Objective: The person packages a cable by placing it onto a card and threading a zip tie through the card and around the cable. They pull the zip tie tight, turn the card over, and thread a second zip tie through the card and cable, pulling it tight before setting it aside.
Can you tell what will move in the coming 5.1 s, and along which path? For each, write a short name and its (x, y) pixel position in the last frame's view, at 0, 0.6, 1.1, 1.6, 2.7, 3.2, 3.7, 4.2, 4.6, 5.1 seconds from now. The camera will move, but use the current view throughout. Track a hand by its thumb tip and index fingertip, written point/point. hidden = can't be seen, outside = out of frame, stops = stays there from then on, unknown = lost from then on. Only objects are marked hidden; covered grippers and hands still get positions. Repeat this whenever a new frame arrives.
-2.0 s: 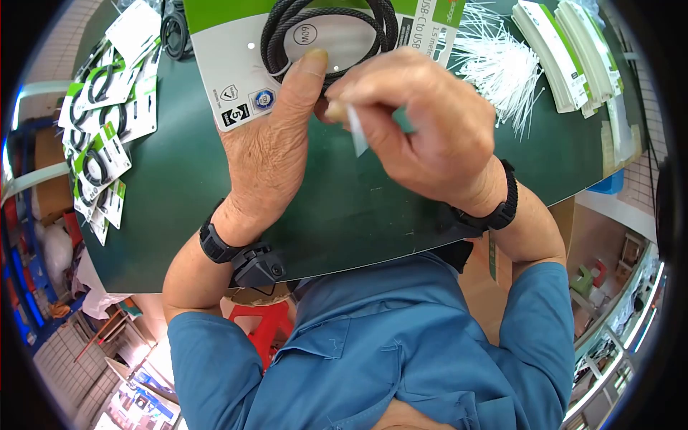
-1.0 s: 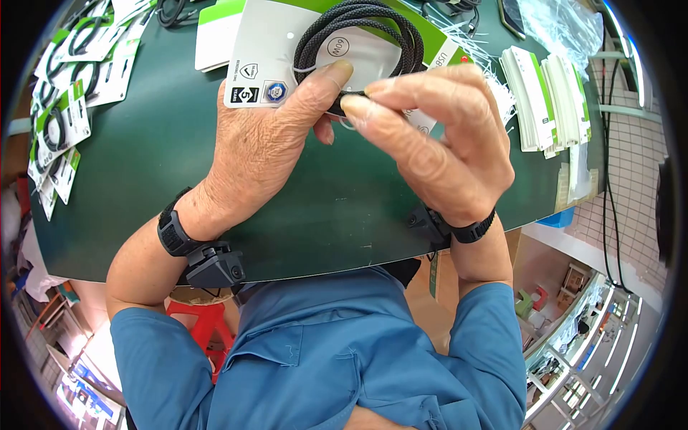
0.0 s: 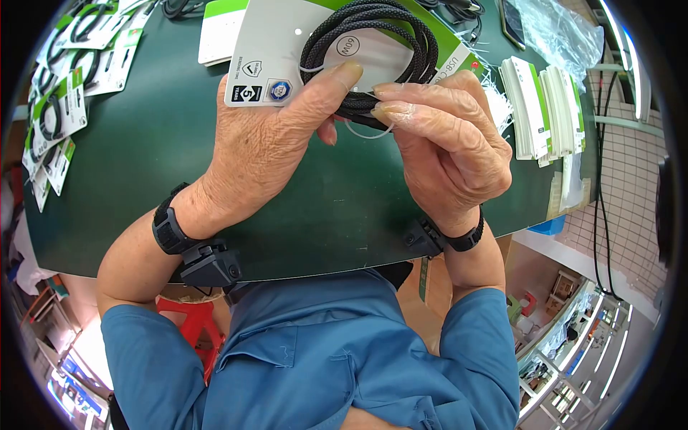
green and white card with coiled black cable: (362, 51) (361, 52) (364, 52) (364, 52) (363, 53) (360, 58) (361, 63) (361, 57) (384, 88) (381, 101)
white zip tie: (369, 137) (364, 140) (367, 140) (366, 140) (364, 140) (352, 142) (357, 137) (346, 114) (361, 145) (332, 153)
left hand: (337, 108)/(362, 64) (333, 106)/(360, 63) (332, 111)/(362, 73) (335, 107)/(362, 66) (346, 95)/(336, 77) (340, 103)/(361, 79) (347, 90)/(339, 74) (351, 73)/(345, 61) (365, 105)/(364, 80) (354, 126)/(369, 106)

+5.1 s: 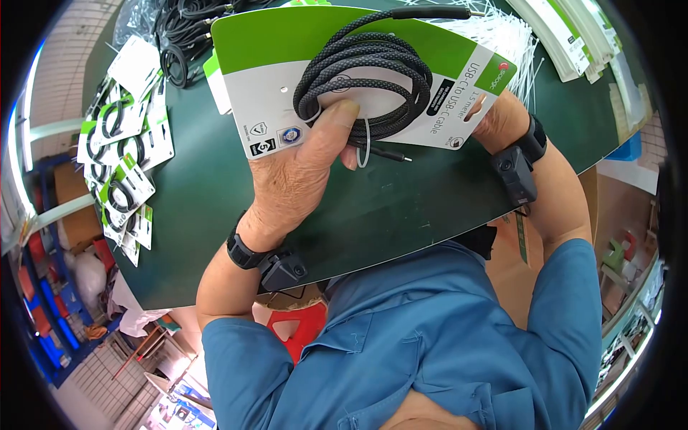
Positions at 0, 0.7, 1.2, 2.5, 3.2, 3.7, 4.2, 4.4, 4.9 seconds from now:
green and white card with coiled black cable: (361, 86) (373, 91) (372, 136) (344, 61) (346, 88) (349, 95) (354, 79) (354, 75) (351, 73)
white zip tie: (367, 143) (364, 116) (362, 90) (351, 95) (344, 111) (356, 121) (339, 64) (339, 60) (335, 57)
left hand: (350, 120)/(351, 97) (362, 128)/(362, 93) (362, 135)/(370, 120) (301, 79)/(220, 14) (318, 106)/(322, 65) (335, 117)/(331, 77) (327, 100)/(331, 82) (324, 93)/(332, 75) (320, 94)/(325, 83)
right hand: (427, 107)/(407, 94) (375, 57)/(360, 63) (355, 57)/(363, 78) (404, 27)/(391, 11) (373, 78)/(366, 58) (379, 76)/(377, 56) (384, 72)/(386, 60) (383, 70)/(385, 58) outside

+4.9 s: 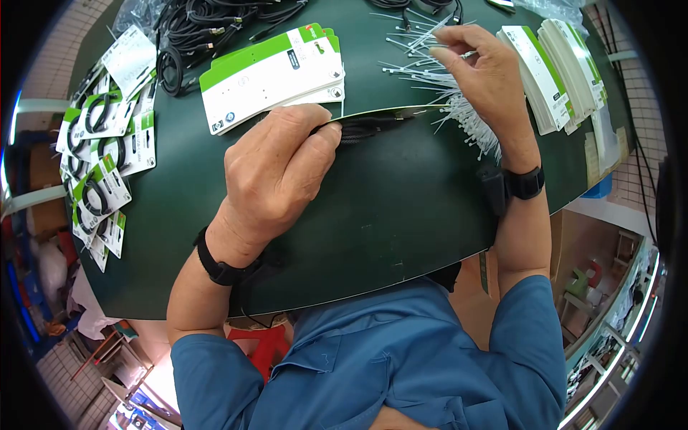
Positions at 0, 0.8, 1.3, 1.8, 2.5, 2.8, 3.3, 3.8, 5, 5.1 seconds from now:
green and white card with coiled black cable: (355, 123) (351, 120) (381, 155) (390, 172) (388, 169) (385, 165) stops
white zip tie: (343, 104) (341, 99) (372, 120) (382, 134) (381, 131) (380, 132) (380, 140) (380, 141) hidden hidden
white zip tie: hidden (426, 58) (444, 26) (407, 46) (393, 60) (394, 80) (376, 104) (372, 106) (391, 186) (371, 175)
left hand: (320, 137)/(331, 131) (310, 131)/(316, 128) (333, 159)/(344, 159) (354, 180)/(353, 173) (343, 179)/(357, 170) (341, 174)/(362, 164) (345, 170)/(361, 167) (346, 169)/(360, 168) (358, 161)/(365, 167) (354, 161)/(365, 163)
right hand: (435, 50)/(439, 33) (438, 57)/(439, 52) (453, 43)/(454, 39) (414, 58)/(413, 69) (399, 69)/(391, 73) (391, 70)/(386, 70) (371, 90)/(376, 106) (366, 98)/(373, 115) (377, 138)/(367, 152) (373, 136)/(361, 148)

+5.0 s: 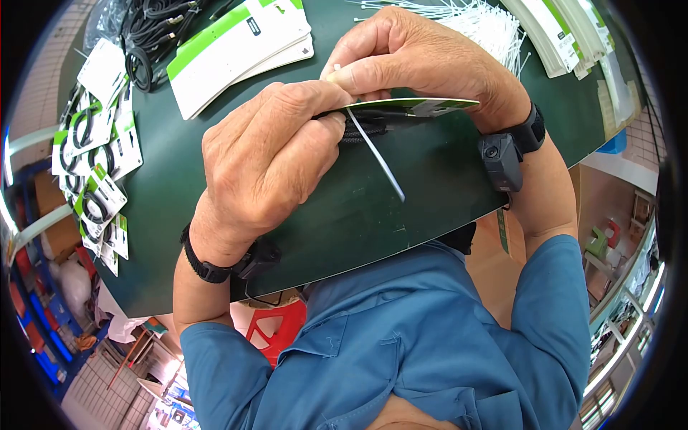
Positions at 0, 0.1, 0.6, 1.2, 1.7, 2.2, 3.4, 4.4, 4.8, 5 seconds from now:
green and white card with coiled black cable: (365, 114) (359, 111) (346, 130) (339, 126) (343, 129) (345, 135) (353, 146) (344, 143) (329, 145) (322, 147)
white zip tie: hidden hidden (357, 164) (352, 158) (356, 160) (360, 163) (369, 175) (359, 173) (348, 176) (341, 179)
white zip tie: (368, 140) (343, 130) (303, 73) (303, 70) (294, 76) (299, 69) hidden (344, 132) (320, 120) (317, 119)
left hand: (327, 117)/(330, 121) (321, 117)/(327, 117) (299, 117)/(302, 105) (301, 116)/(302, 102) (304, 118)/(305, 106) (315, 118)/(319, 106) (324, 130)/(328, 119) (330, 120)/(331, 108) (297, 127)/(316, 102) (293, 130)/(312, 106)
right hand: (339, 84)/(335, 104) (336, 84)/(329, 102) (344, 21)/(339, 15) (350, 103)/(310, 76) (308, 81)/(312, 70) (307, 72)/(320, 68) (304, 65)/(315, 64) (357, 142)/(322, 131) (345, 145)/(322, 146) (337, 146)/(327, 148)

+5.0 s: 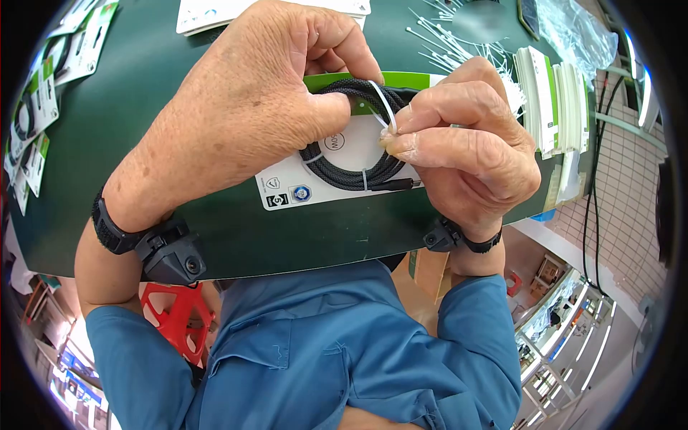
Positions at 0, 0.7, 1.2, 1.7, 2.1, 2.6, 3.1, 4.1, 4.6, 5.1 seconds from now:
green and white card with coiled black cable: (357, 138) (354, 142) (364, 149) (375, 147) (373, 126) (380, 114) (378, 125) (381, 158) (385, 78) (383, 27)
white zip tie: (364, 180) (361, 184) (368, 188) (373, 192) (366, 174) (374, 172) (372, 180) (375, 188) (384, 131) (399, 106)
white zip tie: (387, 110) (385, 103) (377, 103) (384, 105) (356, 85) (326, 68) (330, 85) (367, 86) (326, 50) (314, 6)
left hand: (333, 104)/(367, 91) (331, 106)/(367, 93) (351, 120)/(356, 103) (357, 130)/(369, 108) (333, 94)/(362, 75) (337, 72)/(371, 48) (333, 90)/(369, 67) (345, 159)/(390, 119) (344, 66)/(355, 20) (355, 17)/outside
right hand: (383, 145)/(399, 147) (378, 126)/(396, 128) (380, 142)/(374, 113) (384, 155)/(396, 137) (515, 49)/(517, 37) (377, 136)/(379, 77) (393, 132)/(374, 83) (378, 84)/(394, 85) (433, 39)/(416, 27) (391, 54)/(373, 23)

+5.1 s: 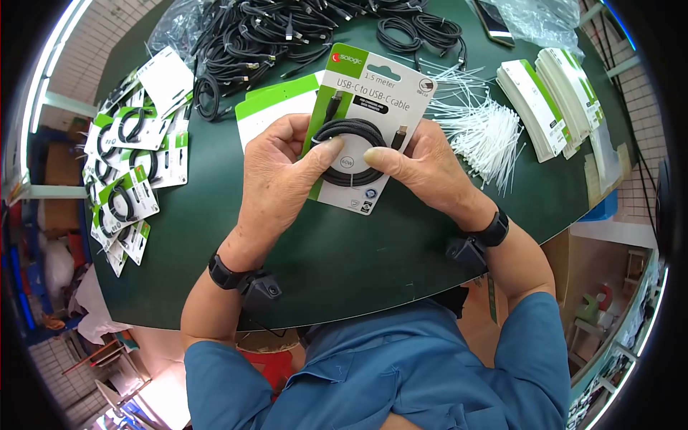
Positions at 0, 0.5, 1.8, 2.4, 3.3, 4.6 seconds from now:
green and white card with coiled black cable: (358, 138) (361, 144) (366, 191) (363, 172) (348, 133) (370, 149)
white zip tie: (384, 183) (389, 165) (376, 215) (378, 188) (380, 145) hidden
white zip tie: (316, 141) (319, 141) (350, 183) (340, 165) (307, 136) hidden
left hand: (338, 142)/(334, 123) (337, 142)/(344, 130) (356, 190)/(360, 160) (351, 170)/(347, 139) (324, 136)/(311, 101) (342, 161)/(315, 96)
right hand: (366, 155)/(355, 134) (379, 135)/(374, 102) (390, 164)/(391, 156) (377, 169)/(373, 153) (403, 125)/(416, 77) (387, 171)/(387, 134)

